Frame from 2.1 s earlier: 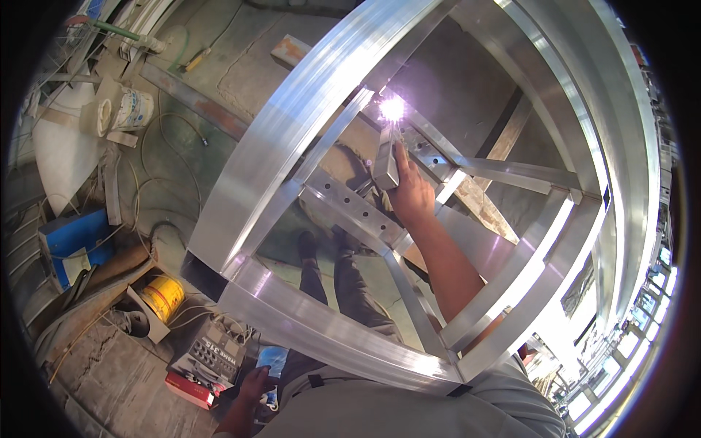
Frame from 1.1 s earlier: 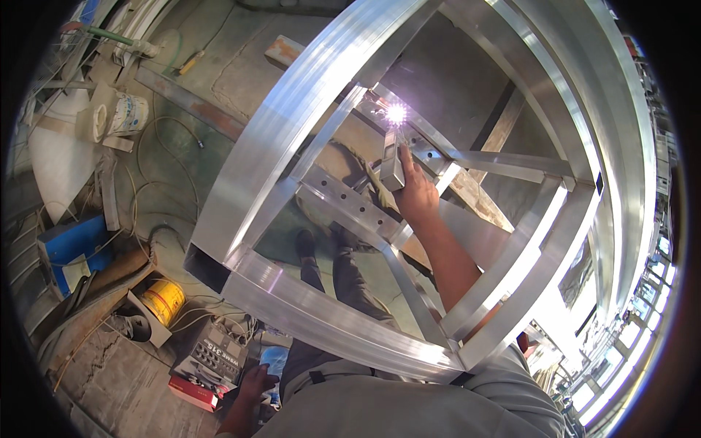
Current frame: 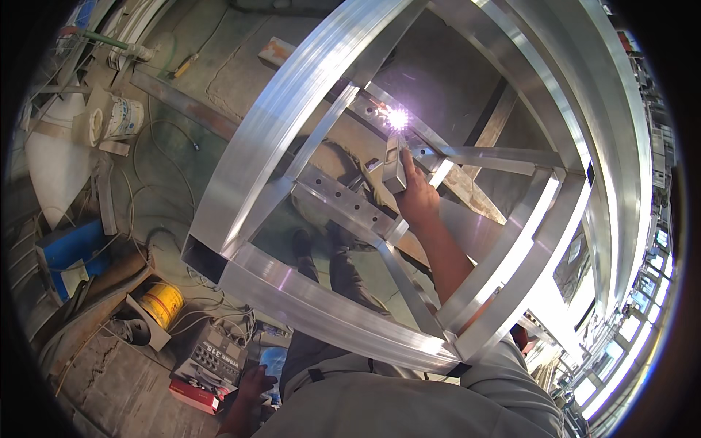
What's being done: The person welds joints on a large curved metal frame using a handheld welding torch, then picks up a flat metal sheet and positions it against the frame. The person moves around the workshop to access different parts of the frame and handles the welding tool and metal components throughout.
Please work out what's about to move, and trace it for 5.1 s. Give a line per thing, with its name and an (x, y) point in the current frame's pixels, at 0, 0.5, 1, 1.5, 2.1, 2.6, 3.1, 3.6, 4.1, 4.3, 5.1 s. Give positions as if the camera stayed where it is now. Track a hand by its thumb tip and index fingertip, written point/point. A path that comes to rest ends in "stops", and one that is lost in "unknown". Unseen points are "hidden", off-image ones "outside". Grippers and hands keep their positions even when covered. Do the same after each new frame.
handheld welding torch: (394, 169) (399, 173) (403, 190) (449, 302) (496, 410) outside outside outside outside outside (530, 403)
green-sleeved welding cable: (361, 172) (365, 176) (362, 176) (370, 182) (408, 373) (423, 407) (459, 435) (495, 429) (509, 423) (523, 424) (532, 380)
left hand: (261, 368)/(267, 369) (260, 369)/(266, 368) (261, 368)/(265, 366) (236, 345)/(240, 341) (262, 284)/(265, 260) (371, 356)/(380, 336) (427, 374)/(436, 360) (483, 372)/(485, 366) (543, 385)/(546, 385) (544, 382)/(546, 383) (559, 366)/(561, 363)
right hand: (397, 189)/(409, 149) (400, 194)/(414, 155) (403, 212)/(415, 171) (428, 300)/(437, 274) (498, 420)/(502, 398) outside outside outside unknown

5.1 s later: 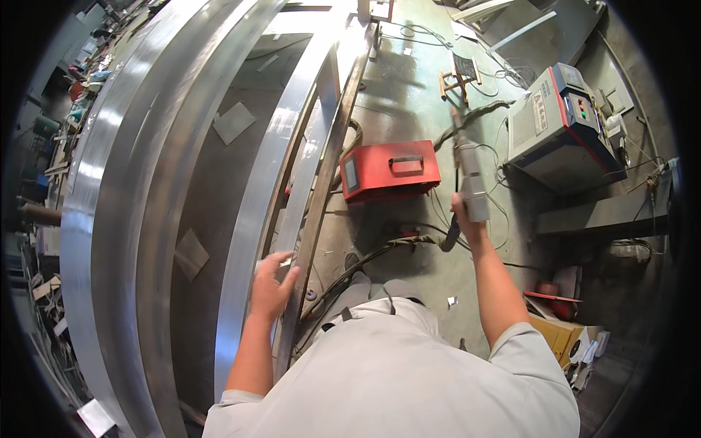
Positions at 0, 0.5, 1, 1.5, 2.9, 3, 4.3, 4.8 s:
handheld welding torch: (471, 184) (412, 201) (408, 186) (404, 178) (406, 167) (406, 167) hidden hidden
green-sleeved welding cable: (392, 244) (380, 232) (379, 227) (371, 228) (394, 228) (396, 230) hidden hidden
long ladder-like aluminium frame: (279, 153) (279, 153) (279, 153) (279, 153) (279, 153) (279, 153) (265, 291) (257, 300)
left hand: (296, 270)/(289, 255) (256, 244)/(222, 220) (241, 258)/(208, 241) (244, 257)/(201, 251) (268, 235)/(240, 220) (268, 239)/(243, 225) (239, 371)/(235, 353) (233, 377)/(228, 363)
right hand: (454, 197)/(455, 202) (423, 225)/(424, 206) (421, 206)/(420, 191) (416, 195)/(413, 181) (421, 232)/(420, 221) (423, 234)/(423, 222) (327, 81)/(312, 95) (318, 72)/(301, 85)

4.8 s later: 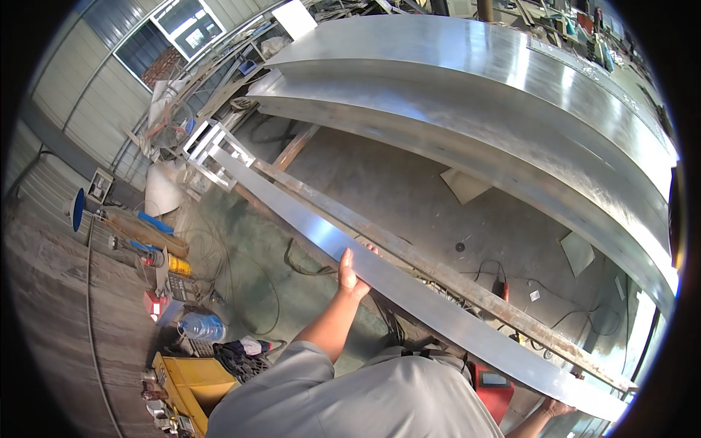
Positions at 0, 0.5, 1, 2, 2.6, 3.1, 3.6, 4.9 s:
long ladder-like aluminium frame: (422, 303) (381, 317) (362, 335) (445, 402) (465, 362) (480, 348) (487, 344) (522, 338)
left hand: (348, 248)/(364, 244) (294, 260)/(309, 251) (293, 279)/(305, 271) (282, 266)/(294, 263) (304, 234)/(317, 233) (351, 212)/(355, 213) (388, 301)/(384, 298) (434, 310)/(445, 304)
right hand: (584, 392)/(583, 370) (561, 399)/(559, 378) (545, 403)/(542, 385) outside/(526, 422) (552, 400)/(547, 372) (558, 320)/(553, 318) (541, 305)/(539, 317) (338, 422)/(339, 427)

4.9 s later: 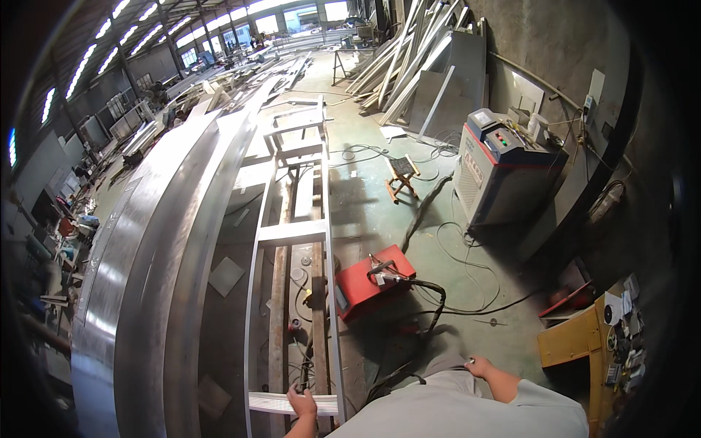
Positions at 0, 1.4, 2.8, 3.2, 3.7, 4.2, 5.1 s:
long ladder-like aluminium frame: (294, 301) (264, 266) stops
left hand: (305, 391)/(295, 385) (440, 290)/(434, 293) (395, 150)/(393, 156) (382, 136)/(380, 142) (350, 108)/(349, 112) (337, 108)/(338, 111) (297, 93)/(298, 95)
right hand: (464, 366)/(470, 358) (521, 294)/(521, 295) (439, 130)/(440, 134) (433, 121)/(436, 125) (403, 114)/(406, 117) (366, 85)/(368, 87) (325, 82)/(326, 84)

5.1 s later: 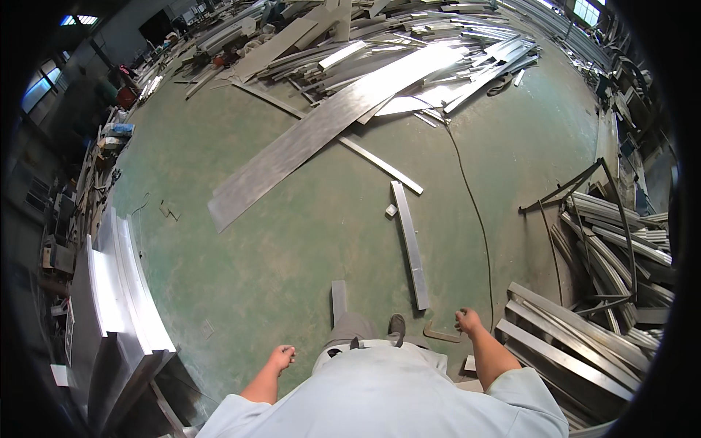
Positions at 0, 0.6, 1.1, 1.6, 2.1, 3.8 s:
long flat metal sheet: (334, 118) (334, 118) (334, 118) (334, 118) (334, 118) (303, 112)
left hand: (293, 348)/(294, 349) (288, 182)/(289, 185) (288, 176)/(289, 181) (326, 146)/(320, 156) (333, 136)/(315, 142) (276, 111)/(278, 111)
right hand: (455, 313)/(460, 309) (396, 198)/(403, 201) (364, 134)/(370, 136) (352, 109)/(360, 112) (359, 134)/(363, 140) (341, 41)/(343, 43)

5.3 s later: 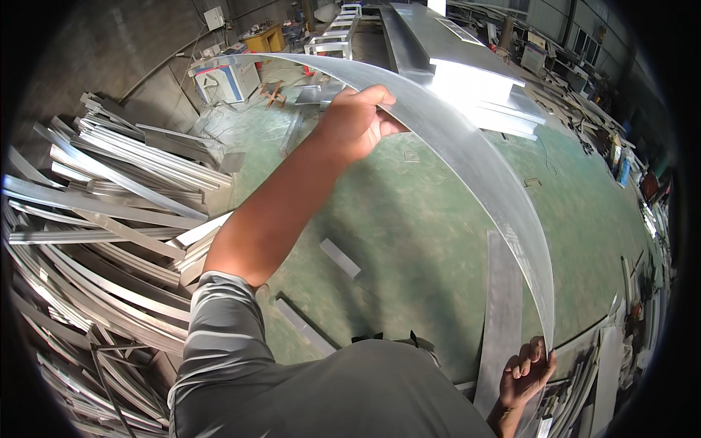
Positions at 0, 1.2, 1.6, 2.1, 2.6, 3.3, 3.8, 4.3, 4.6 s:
long flat metal sheet: (471, 153) (332, 38) (316, 34) (304, 19) (311, 17) (326, 9) (334, 8) (340, 15) (345, 18)
left hand: (388, 92)/(397, 94) (252, 22)/(258, 21) (246, 17)/(252, 17) (248, 11)/(253, 10) (268, 5)/(271, 4) outside outside (318, 2)/(319, 2) (323, 7)/(325, 7)
right hand: (553, 345)/(537, 349) (344, 128)/(336, 137) (304, 92)/(295, 99) (277, 59)/(278, 55) (280, 39)/(275, 43) (297, 17)/(293, 22) (307, 10)/(303, 15) (316, 13)/(310, 17) (320, 14)/(317, 17)

